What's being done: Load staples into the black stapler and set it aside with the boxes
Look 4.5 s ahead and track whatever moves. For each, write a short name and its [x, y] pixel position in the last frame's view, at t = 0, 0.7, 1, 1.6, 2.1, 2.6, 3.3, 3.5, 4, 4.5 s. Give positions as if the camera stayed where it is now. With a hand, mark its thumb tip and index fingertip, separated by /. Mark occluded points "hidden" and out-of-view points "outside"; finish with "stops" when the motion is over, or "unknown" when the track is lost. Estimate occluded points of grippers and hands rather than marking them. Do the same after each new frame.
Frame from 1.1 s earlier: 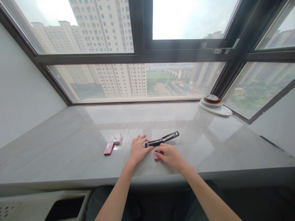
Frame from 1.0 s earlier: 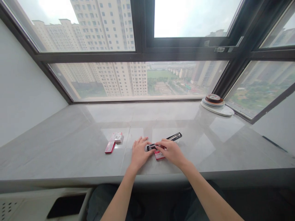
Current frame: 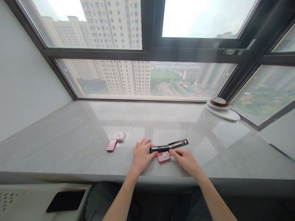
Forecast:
black stapler: [168, 146] [158, 147] [172, 143] [163, 150] stops
pink staple box: [164, 157] [164, 157] [165, 158] [157, 156] stops
pink staple box: [112, 145] [112, 145] [112, 145] [112, 145] [114, 147] [139, 154] [159, 155] stops
pink staple box: [115, 136] [115, 136] [115, 136] [115, 136] [115, 136] [115, 136] [115, 136] [115, 136] [114, 145] [158, 153]
left hand: [157, 152]/[155, 148] [156, 152]/[155, 146] [157, 161]/[172, 156] [158, 164]/[160, 143] [118, 151]/[113, 143] [144, 160]/[142, 148] [166, 167]/[164, 146] [158, 156]/[156, 140] [116, 149]/[117, 139] [162, 162]/[162, 146]
right hand: [172, 150]/[171, 157] [164, 149]/[162, 146] [172, 144]/[175, 141] [164, 150]/[163, 145] [168, 149]/[166, 146] [168, 150]/[166, 146] [168, 150]/[165, 147] [171, 150]/[170, 144] [173, 150]/[170, 143] [167, 151]/[166, 146]

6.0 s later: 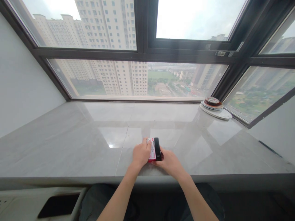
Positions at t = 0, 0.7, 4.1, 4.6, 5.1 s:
black stapler: [157, 149] [208, 140] stops
pink staple box: [152, 158] [206, 148] [204, 142] stops
pink staple box: [152, 155] [206, 145] [205, 140] stops
pink staple box: [152, 152] [206, 144] [208, 138] stops
small white patterned box: [151, 142] [198, 135] stops
left hand: [150, 141]/[149, 140] [199, 134]/[188, 130] unknown
right hand: [155, 163]/[154, 149] [207, 153]/[203, 147] [164, 149]/[163, 139] stops

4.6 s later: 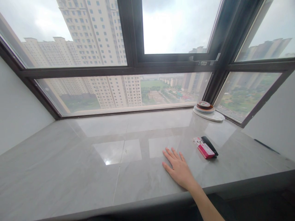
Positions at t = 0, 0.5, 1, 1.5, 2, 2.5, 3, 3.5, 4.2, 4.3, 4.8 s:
black stapler: [210, 146] [210, 146] [210, 146] [202, 149] [155, 154] [174, 156] [174, 157] [171, 158] [158, 164] [156, 164] [167, 161]
pink staple box: [206, 153] [206, 153] [206, 153] [206, 153] [147, 165] [144, 163] [144, 163] [145, 163] [159, 177] stops
pink staple box: [206, 151] [206, 151] [206, 151] [206, 151] [147, 165] [131, 161] [115, 156] stops
pink staple box: [207, 149] [207, 149] [207, 149] [207, 149] [146, 165] [129, 159] [107, 160] [105, 174] stops
small white patterned box: [198, 142] [198, 142] [198, 142] [198, 142] [148, 156] [144, 153] stops
right hand: [165, 164]/[163, 151] [166, 164]/[164, 152] [191, 149]/[190, 140] [200, 147]/[198, 149] [156, 152]/[157, 149] [174, 155]/[175, 150] [174, 155]/[175, 150] [170, 159]/[172, 151] [161, 165]/[154, 159] [154, 166]/[150, 160] [185, 150]/[179, 151]

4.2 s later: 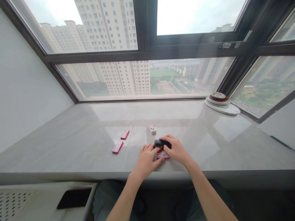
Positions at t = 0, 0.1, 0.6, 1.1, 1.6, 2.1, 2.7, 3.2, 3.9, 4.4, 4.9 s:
black stapler: [162, 144] [161, 145] [171, 144] [170, 143] [170, 143] [170, 143] [170, 143] [170, 143] [160, 143] stops
pink staple box: [162, 155] [161, 156] [162, 155] [161, 155] [161, 155] [156, 154] [162, 154] [161, 154] [161, 154] [135, 150] [126, 144]
left hand: [164, 159]/[164, 148] [162, 160]/[163, 149] [159, 159]/[160, 151] [159, 160]/[159, 153] [156, 160]/[158, 154] [156, 160]/[158, 148] [152, 155]/[152, 153] [156, 151]/[157, 151] [162, 155]/[160, 152] [138, 150]/[136, 149] [129, 142]/[125, 133]
right hand: [165, 146]/[160, 140] [158, 146]/[156, 141] [189, 136]/[184, 137] [165, 152]/[168, 158] [165, 147]/[164, 146] [154, 143]/[154, 145] [172, 150]/[174, 155] [177, 149]/[179, 151] [159, 145]/[160, 141] [161, 144]/[161, 141] [161, 144]/[161, 141]

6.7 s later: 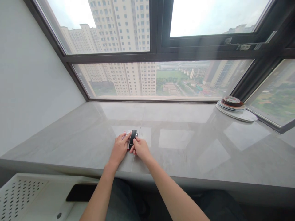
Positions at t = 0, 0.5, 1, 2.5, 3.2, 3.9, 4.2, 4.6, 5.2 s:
left hand: [127, 140]/[132, 133] [119, 140]/[123, 132] [164, 153]/[162, 141] [165, 153]/[163, 141] [144, 140]/[156, 138] [140, 146]/[140, 155] [162, 150]/[162, 145] [163, 155]/[161, 144] [163, 155]/[161, 144]
right hand: [133, 139]/[132, 139] [150, 142]/[151, 136] [178, 154]/[177, 143] unknown

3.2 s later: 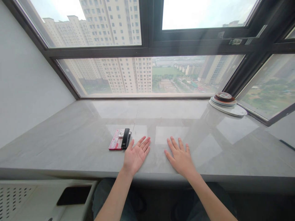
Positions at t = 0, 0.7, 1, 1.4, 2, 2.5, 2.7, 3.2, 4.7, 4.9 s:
black stapler: [126, 139] [126, 139] [126, 139] [126, 139] [126, 139] [126, 139] [126, 139] [126, 138] [169, 138] [169, 138]
left hand: [136, 139]/[148, 137] [132, 145]/[131, 155] [154, 149]/[154, 143] [156, 154]/[154, 142] [155, 153]/[154, 142] [156, 154]/[154, 142] [155, 154]/[154, 142] [154, 154]/[153, 142] [145, 148]/[142, 138] [129, 150]/[126, 141]

